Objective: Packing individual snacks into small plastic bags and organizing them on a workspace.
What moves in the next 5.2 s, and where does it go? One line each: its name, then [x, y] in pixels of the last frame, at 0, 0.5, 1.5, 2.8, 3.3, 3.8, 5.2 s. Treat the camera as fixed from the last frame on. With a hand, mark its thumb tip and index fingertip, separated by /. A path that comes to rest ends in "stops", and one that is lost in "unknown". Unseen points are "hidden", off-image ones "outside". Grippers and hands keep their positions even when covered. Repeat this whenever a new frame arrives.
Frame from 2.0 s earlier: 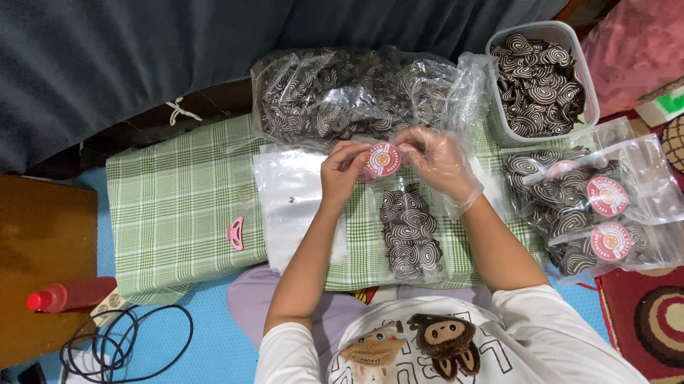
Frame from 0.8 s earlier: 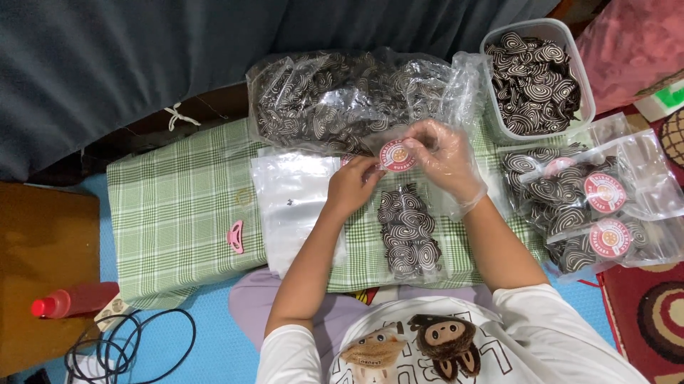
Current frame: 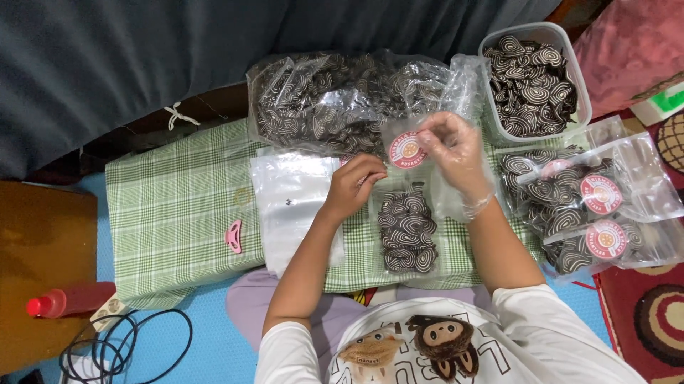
round pink label: [406, 150] [432, 126] [372, 114] [389, 146] [390, 152] [398, 159] hidden
small clear bag of spiral snacks: [406, 226] [399, 198] [375, 162] [387, 154] [391, 157] [396, 159] [396, 164]
left hand: [382, 171]/[386, 174] [375, 172]/[381, 175] [391, 163]/[346, 143] [400, 174]/[378, 133] [404, 174]/[382, 134] [407, 180]/[380, 125] [403, 178]/[384, 132]
right hand: [417, 133]/[418, 127] [451, 122]/[460, 122] [407, 93]/[396, 103] [417, 124]/[399, 120] [399, 123]/[396, 132] [391, 133]/[404, 128] [404, 146]/[403, 143]

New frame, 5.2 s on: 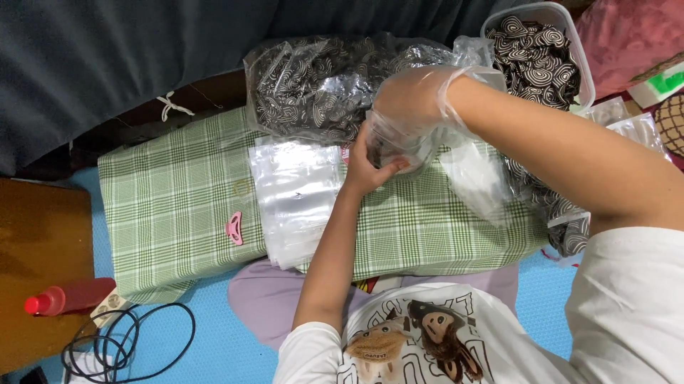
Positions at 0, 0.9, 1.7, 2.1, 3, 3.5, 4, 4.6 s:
round pink label: hidden hidden hidden [400, 164] [400, 174] stops
small clear bag of spiral snacks: [400, 149] [400, 149] [398, 137] [394, 145] [396, 159] stops
left hand: [406, 164]/[386, 117] [405, 166]/[386, 118] [405, 163]/[387, 117] [409, 157]/[388, 115] [400, 146]/[393, 129] [394, 145]/[389, 134] [394, 147]/[389, 136] [396, 151]/[391, 144]
right hand: [408, 130]/[407, 127] [413, 136]/[410, 126] [423, 98]/[416, 87] [408, 129]/[416, 76] [401, 134]/[411, 121] [405, 133]/[411, 129] [402, 132]/[415, 90] [402, 140]/[424, 77]

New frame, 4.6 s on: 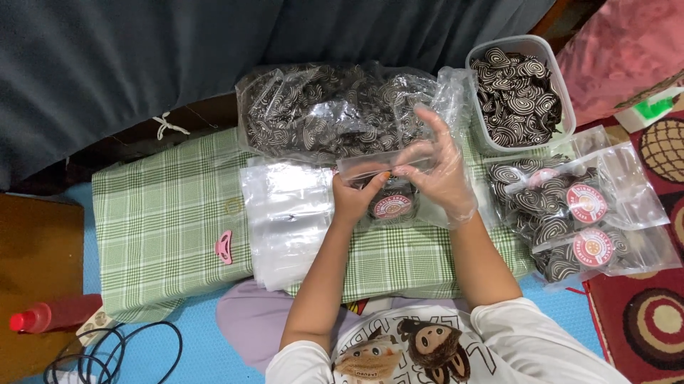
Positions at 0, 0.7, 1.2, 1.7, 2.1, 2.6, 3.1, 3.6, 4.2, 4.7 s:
right hand: [395, 169]/[416, 108] [409, 157]/[420, 118] [392, 170]/[409, 114] [393, 167]/[415, 114] [392, 169]/[414, 109] [414, 156]/[429, 110] [412, 162]/[413, 150] [405, 157]/[410, 162] [413, 154]/[417, 155] [410, 160]/[409, 156]

